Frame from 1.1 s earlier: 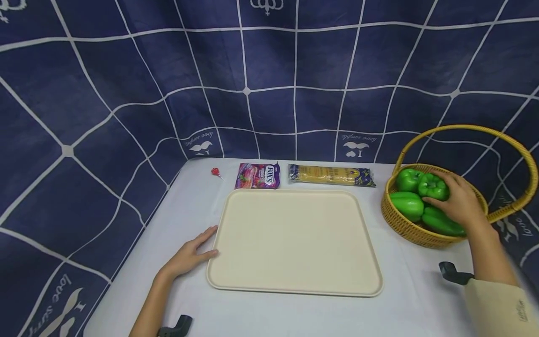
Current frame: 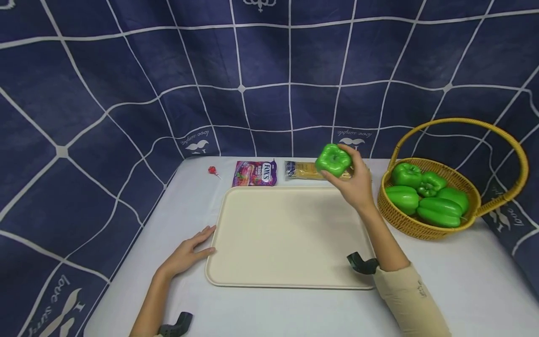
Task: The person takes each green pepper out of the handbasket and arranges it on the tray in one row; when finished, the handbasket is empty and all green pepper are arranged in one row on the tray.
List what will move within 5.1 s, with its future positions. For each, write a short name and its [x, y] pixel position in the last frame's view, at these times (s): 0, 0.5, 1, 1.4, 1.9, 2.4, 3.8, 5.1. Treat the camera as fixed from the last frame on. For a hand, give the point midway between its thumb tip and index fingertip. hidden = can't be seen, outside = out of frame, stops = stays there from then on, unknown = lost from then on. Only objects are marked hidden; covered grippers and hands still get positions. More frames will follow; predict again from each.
green bell pepper: [334, 161] [269, 181] [261, 199] [252, 201] [227, 205] [223, 206] stops
right hand: [332, 159] [263, 179] [254, 198] [247, 202] [225, 205] [220, 206] [391, 167] [407, 170]

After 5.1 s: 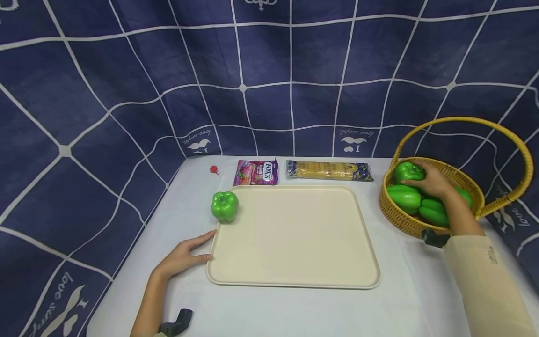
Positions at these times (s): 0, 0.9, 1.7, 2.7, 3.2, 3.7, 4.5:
green bell pepper: [408, 174] [389, 169] [270, 194] [251, 203] stops
right hand: [410, 170] [386, 167] [261, 194] [247, 203] [244, 203] [245, 203] [252, 205]

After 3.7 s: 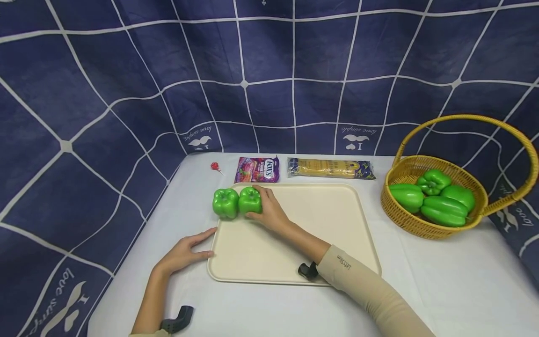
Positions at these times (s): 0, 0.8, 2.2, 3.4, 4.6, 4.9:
green bell pepper: [406, 196] [406, 196] [406, 196] [409, 188] [375, 180] [334, 184]
right hand: [246, 201] [253, 203] [421, 187] [419, 185] [373, 174] [325, 183]

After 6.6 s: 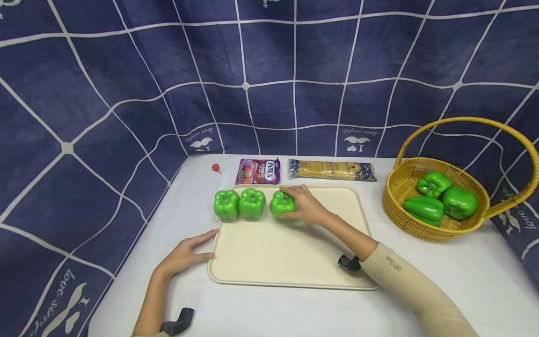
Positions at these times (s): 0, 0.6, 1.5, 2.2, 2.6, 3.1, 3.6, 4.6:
green bell pepper: [424, 210] [424, 210] [424, 210] [424, 210] [424, 210] [432, 210] [439, 202] [358, 192]
right hand: [277, 204] [272, 203] [305, 201] [421, 187] [436, 197] [432, 206] [437, 196] [349, 184]

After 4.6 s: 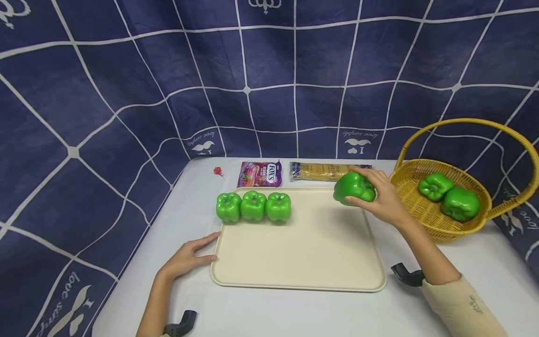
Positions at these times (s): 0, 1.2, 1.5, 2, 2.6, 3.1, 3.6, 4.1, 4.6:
green bell pepper: [354, 189] [317, 209] [312, 208] [305, 208] stops
right hand: [349, 185] [310, 211] [309, 207] [303, 207] [303, 206] unknown

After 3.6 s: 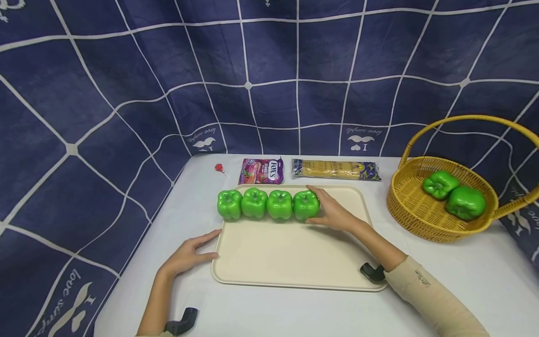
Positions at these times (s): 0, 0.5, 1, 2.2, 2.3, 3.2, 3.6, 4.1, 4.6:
green bell pepper: [440, 184] [440, 184] [440, 184] [437, 184] [437, 183] [434, 181] [428, 178] [380, 185] [347, 205]
right hand: [305, 204] [316, 202] [377, 192] [437, 184] [437, 184] [434, 179] [437, 175] [386, 184] [347, 200]

